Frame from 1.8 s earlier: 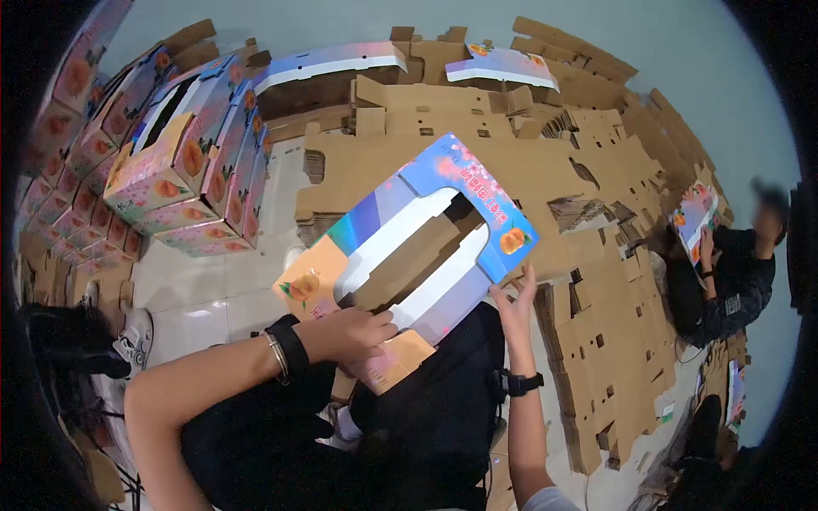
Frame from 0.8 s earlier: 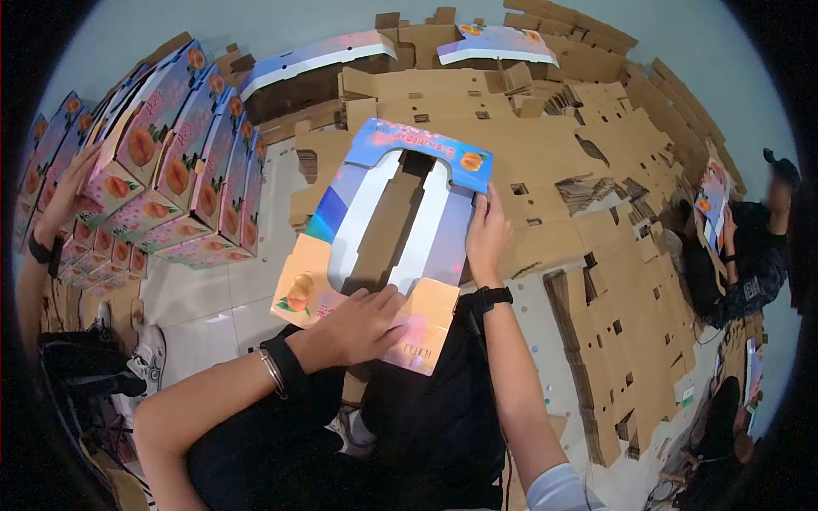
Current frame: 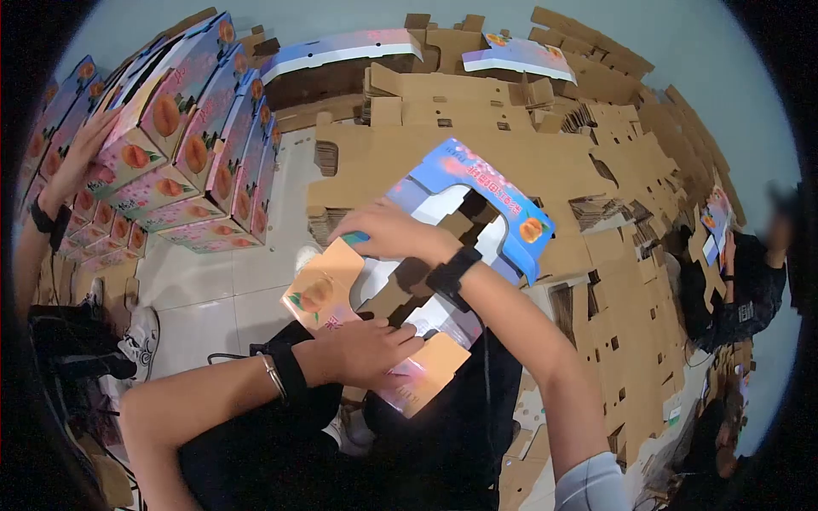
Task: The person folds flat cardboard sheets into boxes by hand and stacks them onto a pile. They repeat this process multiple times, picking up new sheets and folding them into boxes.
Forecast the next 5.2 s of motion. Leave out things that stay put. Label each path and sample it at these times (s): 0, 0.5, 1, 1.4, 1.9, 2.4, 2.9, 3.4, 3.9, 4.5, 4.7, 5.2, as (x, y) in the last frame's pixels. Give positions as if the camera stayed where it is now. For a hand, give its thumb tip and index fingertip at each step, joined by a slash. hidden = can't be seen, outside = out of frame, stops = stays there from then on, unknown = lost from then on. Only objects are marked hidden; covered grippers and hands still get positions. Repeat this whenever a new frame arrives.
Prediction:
peach-printed cardboard box: (419, 275) (412, 272) (419, 263) (427, 258) (436, 256) stops
left hand: (404, 382)/(408, 348) (396, 382)/(395, 350) (382, 375)/(394, 345) (382, 371)/(397, 341) (385, 370)/(392, 332) (385, 369)/(387, 336) (382, 369)/(380, 330) (386, 368)/(384, 328) (385, 366)/(378, 328) (385, 367)/(379, 327) stops
right hand: (353, 250)/(336, 239) (351, 214)/(352, 211) (437, 163)/(441, 160) (477, 149)/(475, 125) (548, 250)/(558, 226) (580, 193)/(589, 182) (556, 226)/(543, 207) (495, 267)/(492, 288) (484, 277)/(456, 282) (461, 278)/(478, 285) (463, 274)/(477, 285) (449, 284)/(460, 283)

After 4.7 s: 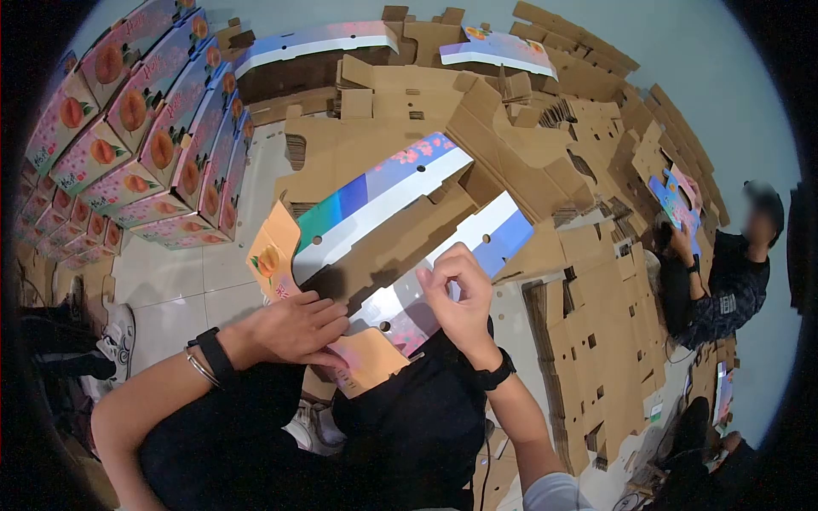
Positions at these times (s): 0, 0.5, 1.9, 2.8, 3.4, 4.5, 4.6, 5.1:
peach-printed cardboard box: (394, 249) (394, 250) (394, 248) (421, 148) (424, 151) (419, 154) (419, 154) (411, 149)
left hand: (341, 366)/(334, 325) (340, 367)/(340, 324) (235, 201)/(230, 195) (314, 225)/(315, 189) (366, 263)/(358, 244) (380, 289)/(367, 238) (381, 287)/(370, 237) (374, 286)/(368, 239)
right hand: (418, 271)/(432, 283) (406, 281)/(417, 280) (504, 353)/(497, 341) (466, 245)/(461, 252) (488, 247)/(474, 260) (548, 200)/(550, 169) (554, 209)/(553, 184) (451, 190)/(448, 170)

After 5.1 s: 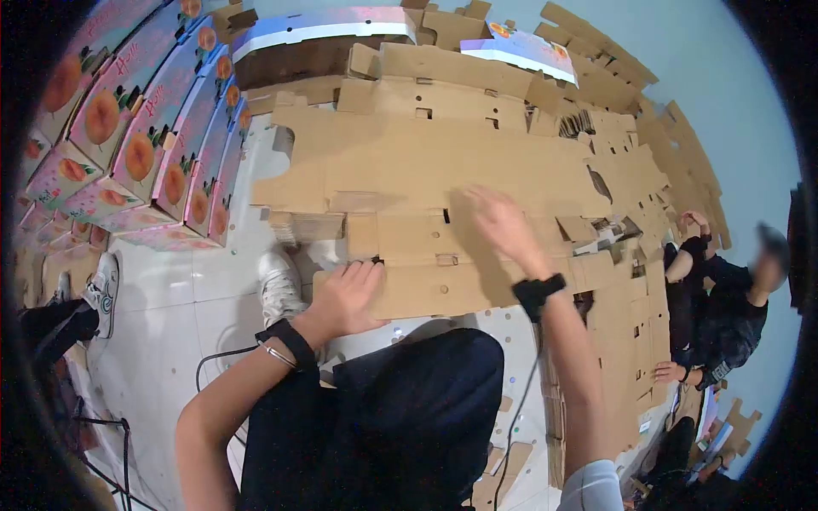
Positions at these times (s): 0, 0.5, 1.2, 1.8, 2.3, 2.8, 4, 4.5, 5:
peach-printed cardboard box: (432, 166) (421, 156) (439, 170) (487, 162) (467, 175) (464, 174) (459, 167) (455, 174) (452, 171)
left hand: (382, 319)/(377, 269) (404, 319)/(392, 254) (401, 306)/(385, 253) (386, 325)/(383, 267) (407, 324)/(405, 277) (383, 328)/(387, 276) (393, 327)/(381, 267) (379, 331)/(373, 280) (381, 324)/(373, 276)
right hand: (474, 216)/(471, 192) (389, 201)/(371, 181) (563, 306)/(554, 302) (611, 266)/(611, 257) (573, 277)/(566, 276) (572, 282)/(570, 274) (562, 269)/(555, 269) (530, 277)/(521, 277) (400, 255)/(401, 231)

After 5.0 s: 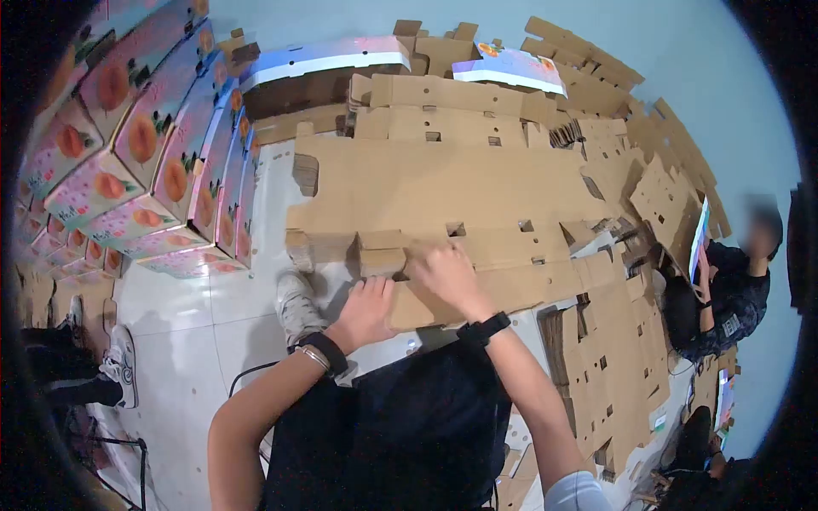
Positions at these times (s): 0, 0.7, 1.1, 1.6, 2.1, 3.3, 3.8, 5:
peach-printed cardboard box: (454, 188) (452, 191) (421, 192) stops
peach-printed cardboard box: hidden hidden hidden hidden (91, 43) (398, 240) (406, 274) (425, 309)
left hand: (399, 328)/(389, 285) (237, 222)/(222, 165) unknown
right hand: (412, 264)/(412, 243) (371, 260)/(372, 231) (379, 274)/(379, 242) (385, 277)/(384, 247) (386, 276)/(385, 247) (469, 322)/(494, 273) (469, 325)/(464, 315) (444, 400)/(466, 401)

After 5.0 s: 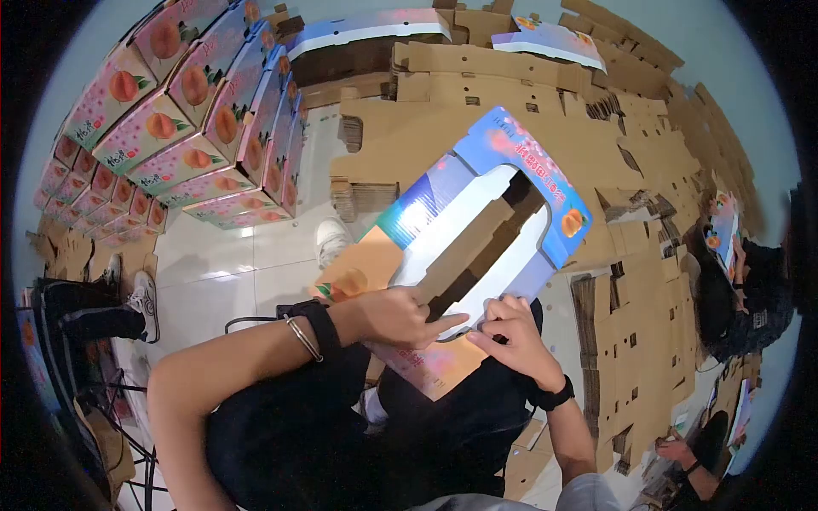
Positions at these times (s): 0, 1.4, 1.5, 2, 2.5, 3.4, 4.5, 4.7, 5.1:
peach-printed cardboard box: (460, 249) (456, 249) (456, 248) (466, 241) (462, 241) (445, 239) stops
left hand: (425, 323)/(465, 314) (410, 316)/(453, 305) (412, 313)/(450, 298) (440, 318)/(458, 288) (443, 320)/(434, 302) (426, 306)/(422, 281) (412, 303)/(415, 273) stops
right hand: (471, 338)/(494, 343) (469, 353)/(472, 348) (471, 354)/(470, 350) (450, 346)/(446, 352) (445, 345)/(444, 349) (525, 287)/(511, 271) (517, 306)/(504, 281) (492, 186)/(487, 154) (466, 153)/(474, 144)

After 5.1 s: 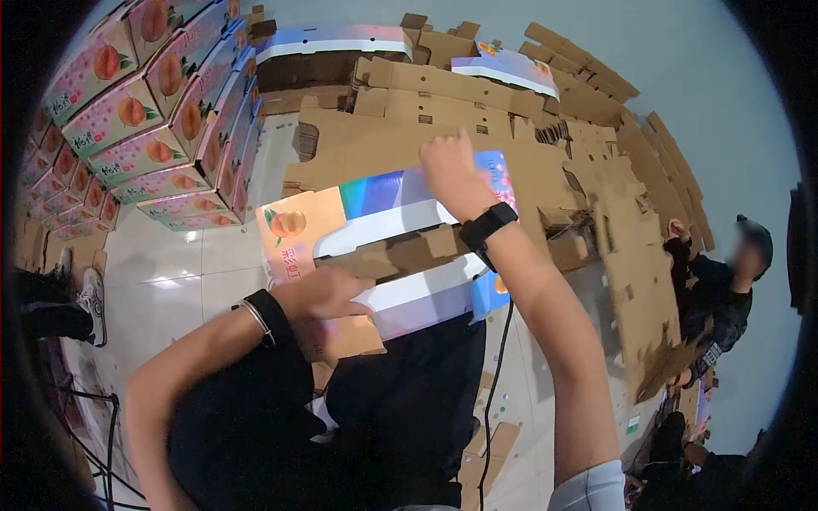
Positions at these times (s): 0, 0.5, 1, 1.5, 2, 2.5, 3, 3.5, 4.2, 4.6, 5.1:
peach-printed cardboard box: (394, 253) (395, 255) (379, 257) (380, 259) (383, 256) (384, 248) (398, 241) (425, 223) (448, 187) (447, 175) (449, 165)
left hand: (368, 315)/(367, 290) (367, 317)/(368, 289) (365, 314)/(367, 289) (368, 314)/(366, 289) (363, 307)/(356, 287) (273, 258)/(271, 248) (276, 217)/(287, 185) (279, 112)/(319, 82) (323, 186)/(318, 163) (316, 178)/(317, 162) (389, 187)/(390, 164)
right hand: (424, 173)/(432, 165) (444, 174)/(432, 163) (335, 204)/(315, 187) (329, 184)/(334, 182) (418, 233)/(410, 208) (551, 272)/(556, 252) (479, 271)/(479, 242) (564, 329)/(561, 321) (522, 314)/(524, 299) (539, 277)/(525, 267) (505, 257)/(503, 267)

